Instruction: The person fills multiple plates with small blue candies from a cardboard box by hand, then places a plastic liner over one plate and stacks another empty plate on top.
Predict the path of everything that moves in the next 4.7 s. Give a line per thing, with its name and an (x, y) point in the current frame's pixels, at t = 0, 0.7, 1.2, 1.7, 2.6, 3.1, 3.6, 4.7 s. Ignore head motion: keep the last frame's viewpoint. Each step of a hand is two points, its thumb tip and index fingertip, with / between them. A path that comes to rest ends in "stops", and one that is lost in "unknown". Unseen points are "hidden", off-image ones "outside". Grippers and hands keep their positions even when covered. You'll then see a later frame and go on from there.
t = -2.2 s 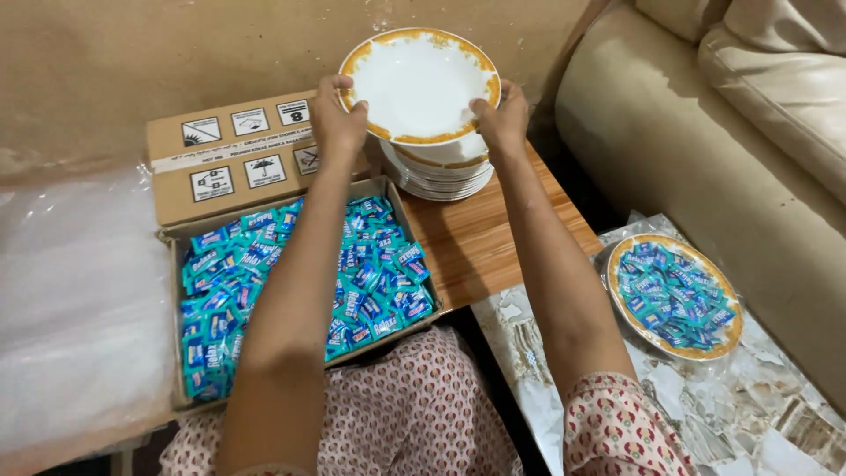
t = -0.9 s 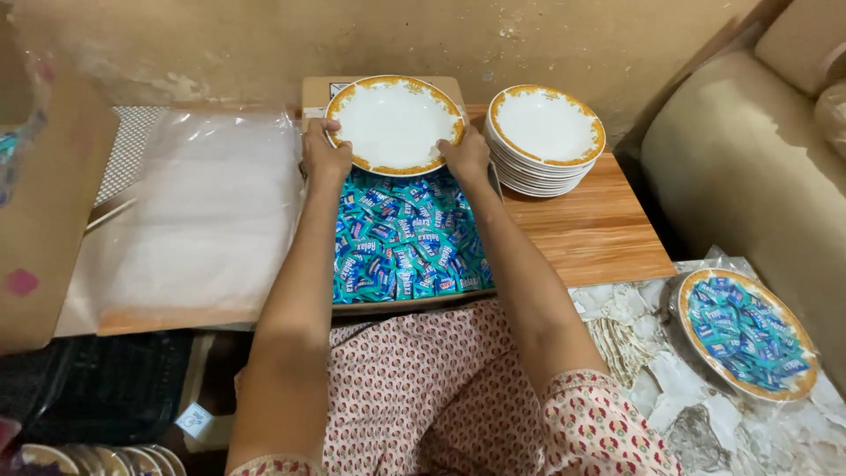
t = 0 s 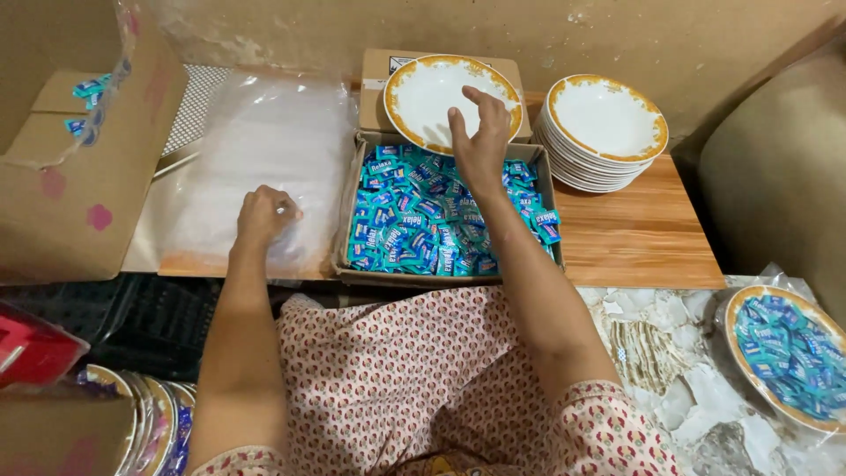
clear plastic bag: (262, 169) (290, 150) (367, 127) (438, 108) (440, 76) (449, 63) (434, 117) (436, 120)
left hand: (295, 218)/(294, 213) (330, 120)/(337, 116) (373, 53)/(398, 38) (354, 204)/(345, 168) (345, 81)/(347, 70) (368, 110)/(353, 103) (362, 127)/(353, 121) (421, 163)/(385, 141)
right hand: (454, 113)/(464, 92) (425, 136)/(456, 67) (441, 111)/(441, 120) (535, 82)/(530, 81) (535, 43)/(554, 13) (534, 67)/(539, 65) (491, 143)/(509, 108) (522, 133)/(524, 127)

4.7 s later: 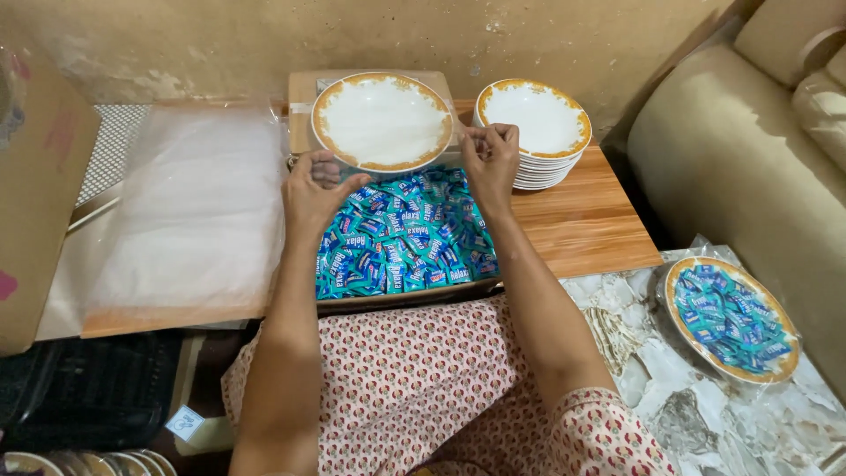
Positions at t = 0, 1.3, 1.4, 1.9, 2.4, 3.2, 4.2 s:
white plate with gold rim: (382, 122) (382, 122) (382, 122) (382, 122) (394, 123) (446, 225) (417, 167)
clear plastic bag: (381, 132) (392, 142) (392, 141) (399, 131) (391, 129) (386, 135) (382, 104)
left hand: (369, 177)/(331, 158) (315, 154)/(343, 155) (317, 148)/(340, 137) (322, 147)/(336, 128) (331, 147)/(327, 116) (335, 157)/(327, 126) (352, 163)/(346, 144)
right hand: (464, 138)/(465, 132) (469, 134)/(462, 135) (469, 134)/(462, 131) (472, 125)/(462, 139) (439, 145)/(446, 142) (494, 161)/(482, 122) (485, 150)/(482, 126)

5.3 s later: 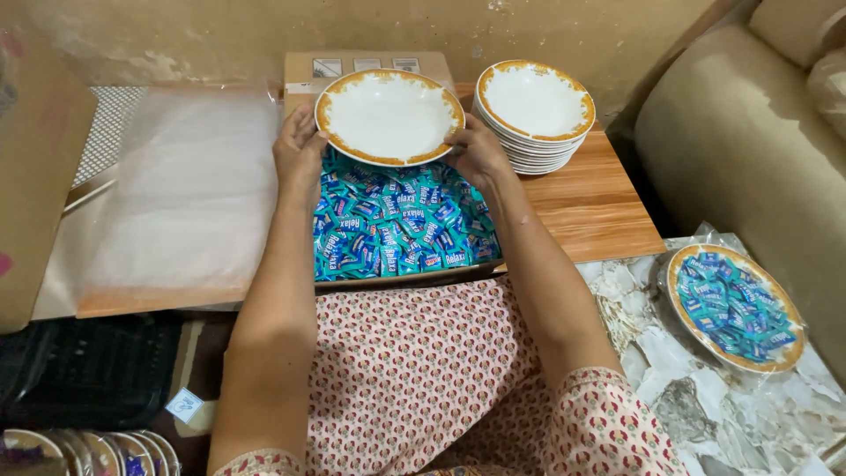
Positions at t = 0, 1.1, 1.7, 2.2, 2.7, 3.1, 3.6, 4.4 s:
blue wrapped candy: hidden hidden (333, 148) (374, 130) stops
blue wrapped candy: hidden hidden (446, 155) (397, 125) stops
blue wrapped candy: hidden hidden hidden hidden hidden (340, 171) (370, 133) (374, 126)
blue wrapped candy: hidden hidden hidden hidden hidden (438, 162) (403, 137) (388, 118)
left hand: (327, 133)/(303, 104) (353, 209)/(347, 175) (325, 158)/(335, 144) (355, 132)/(362, 90) (360, 210)/(358, 191) (331, 182)/(340, 183) (364, 142)/(368, 130) (323, 193)/(332, 182)
right hand: (447, 139)/(453, 110) (447, 207)/(447, 186) (451, 164)/(455, 157) (437, 133)/(438, 116) (430, 204)/(428, 184) (442, 172)/(439, 163) (430, 142)/(427, 118) (442, 181)/(441, 164)

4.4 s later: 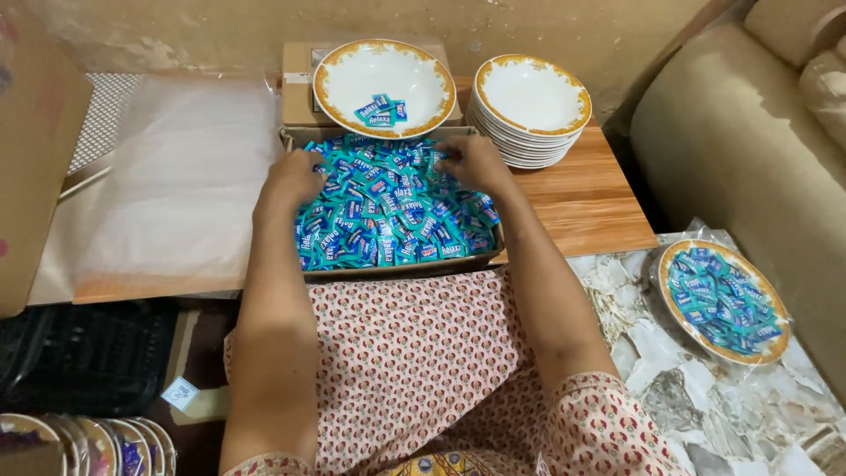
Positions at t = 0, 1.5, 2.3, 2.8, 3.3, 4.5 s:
blue wrapped candy: hidden hidden hidden (331, 173) (352, 117) (363, 120)
blue wrapped candy: hidden hidden hidden (430, 171) (424, 124) (406, 118)
left hand: (317, 178)/(325, 168) (328, 187)/(329, 170) (324, 115)/(342, 100) (330, 187)/(334, 171) (339, 122)/(349, 113) (339, 181)/(340, 183)
right hand: (436, 168)/(436, 152) (439, 171)/(430, 158) (446, 116)/(435, 104) (432, 181)/(423, 167) (424, 134)/(421, 119) (437, 171)/(437, 163)

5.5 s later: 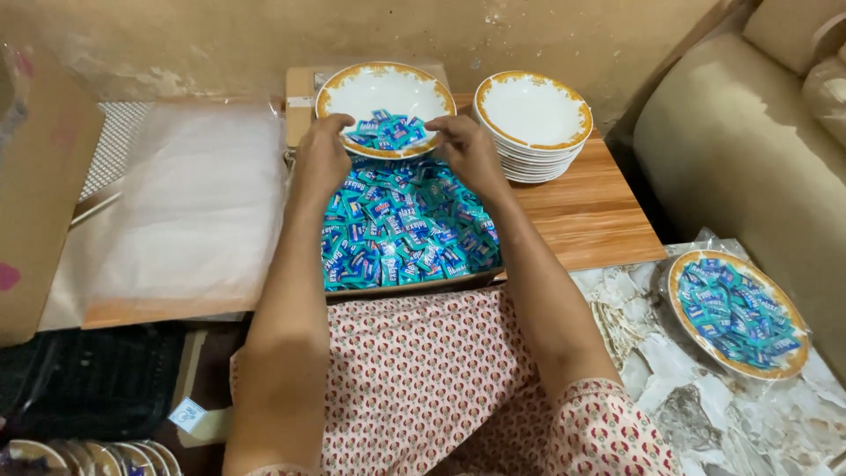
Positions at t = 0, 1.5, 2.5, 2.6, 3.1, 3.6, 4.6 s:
left hand: (333, 142)/(352, 124) (347, 133)/(368, 122) (323, 158)/(340, 148) (325, 158)/(339, 148) (327, 167)/(342, 161) (338, 202)/(342, 184) (350, 243)/(333, 192)
right hand: (440, 146)/(423, 128) (436, 134)/(412, 134) (365, 131)/(373, 134) (366, 130)/(373, 135) (364, 129)/(357, 116) (422, 176)/(420, 168) (471, 253)/(465, 209)

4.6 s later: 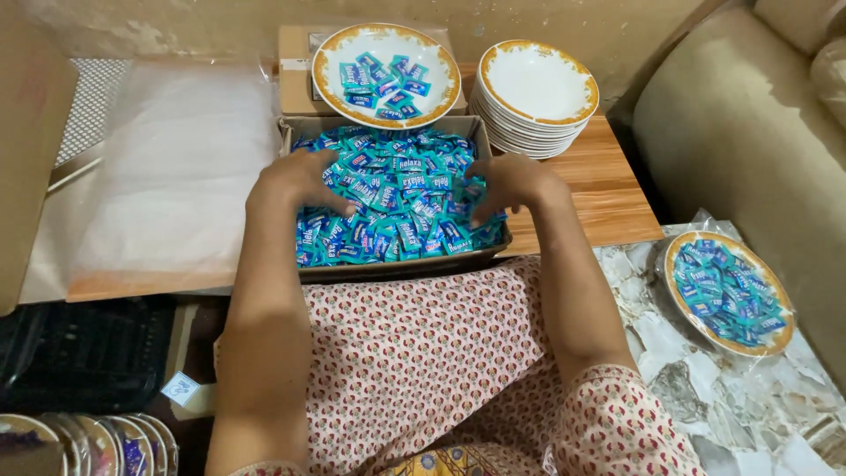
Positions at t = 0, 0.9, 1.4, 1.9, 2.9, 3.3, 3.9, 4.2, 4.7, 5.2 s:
blue wrapped candy: hidden (335, 156) (348, 93) (364, 92) hidden hidden hidden hidden hidden hidden
blue wrapped candy: hidden (453, 143) (435, 107) (403, 101) hidden hidden hidden hidden hidden hidden
blue wrapped candy: hidden hidden hidden hidden (350, 108) (364, 98) (365, 96) (365, 96) hidden hidden
blue wrapped candy: hidden hidden hidden hidden (445, 111) (407, 102) (407, 102) (407, 102) hidden hidden
blue wrapped candy: hidden hidden hidden hidden hidden hidden hidden (348, 153) (359, 101) (367, 99)
left hand: (352, 215)/(333, 161) (336, 167)/(348, 156) (357, 100)/(351, 81) (342, 150)/(343, 137) (332, 104)/(344, 94) (336, 107)/(355, 98) (359, 175)/(365, 163) (353, 162)/(357, 151) (344, 110)/(357, 102) (315, 116)/(330, 115)
right hand: (477, 228)/(470, 183) (453, 148)/(448, 135) (439, 97)/(446, 83) (442, 165)/(438, 138) (448, 110)/(452, 94) (457, 106)/(452, 94) (441, 177)/(440, 162) (448, 156)/(446, 155) (461, 117)/(458, 105) (456, 129)/(451, 120)

